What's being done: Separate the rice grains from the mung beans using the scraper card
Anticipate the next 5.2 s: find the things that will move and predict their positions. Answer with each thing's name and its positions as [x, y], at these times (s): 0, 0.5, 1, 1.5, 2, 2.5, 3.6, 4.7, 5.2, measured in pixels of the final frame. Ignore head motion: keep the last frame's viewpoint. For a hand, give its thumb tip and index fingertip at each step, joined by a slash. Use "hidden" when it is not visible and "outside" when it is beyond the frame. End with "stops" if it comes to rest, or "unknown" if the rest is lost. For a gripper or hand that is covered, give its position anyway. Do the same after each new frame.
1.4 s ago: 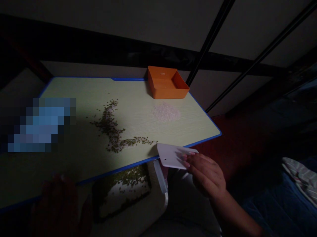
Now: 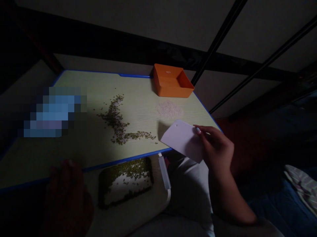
white plastic scraper card: [184, 140] [178, 141] [175, 141] [175, 143] [180, 146] [175, 147] [161, 143] [171, 140] [169, 143]
left hand: [88, 188]/[79, 166] [90, 186]/[78, 165] [88, 187]/[76, 166] [88, 186]/[77, 165] [88, 187]/[76, 167] [88, 189]/[77, 166] [88, 187]/[76, 166] [95, 186]/[79, 168] [98, 184]/[81, 168]
right hand: [198, 132]/[194, 130] [191, 130]/[187, 130] [189, 130]/[185, 129] [188, 132]/[185, 131] [193, 135]/[190, 134] [187, 136]/[184, 136] [174, 131]/[170, 131] [182, 129]/[181, 130] [181, 131]/[179, 132]

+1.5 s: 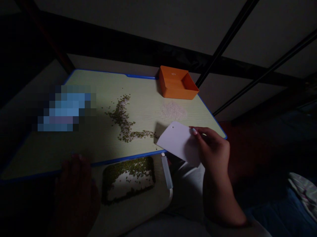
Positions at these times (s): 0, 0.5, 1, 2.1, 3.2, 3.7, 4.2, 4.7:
white plastic scraper card: [179, 143] [184, 146] [179, 146] [166, 142] [175, 140] [173, 143] [172, 144] [170, 146]
left hand: [95, 180]/[86, 159] [94, 181]/[85, 161] [94, 182]/[86, 160] [94, 181]/[86, 160] [101, 180]/[88, 162] stops
right hand: [193, 132]/[189, 132] [197, 136]/[194, 135] [191, 136]/[188, 136] [179, 131]/[175, 131] [187, 130]/[185, 130] [186, 132]/[184, 132] [184, 132]/[182, 132] [182, 133]/[180, 134]

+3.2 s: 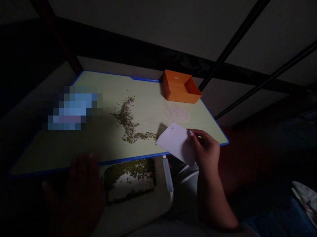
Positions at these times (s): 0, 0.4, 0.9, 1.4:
white plastic scraper card: [178, 143] [177, 145] [175, 146] [173, 148]

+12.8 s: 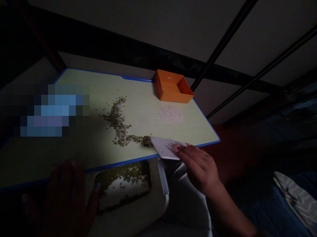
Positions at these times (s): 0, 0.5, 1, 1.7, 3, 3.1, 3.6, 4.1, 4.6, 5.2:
white plastic scraper card: [169, 149] [179, 141] [175, 145] [170, 144] [180, 142] [179, 144] [176, 144] [172, 144] [176, 146] [174, 147]
right hand: [187, 160]/[176, 150] [187, 133]/[184, 127] [182, 136]/[178, 130] [177, 134]/[172, 129] [188, 133]/[185, 128] [186, 134]/[183, 129] [182, 134]/[179, 130] [179, 135]/[175, 131] [183, 136]/[179, 132] [181, 136]/[177, 133]

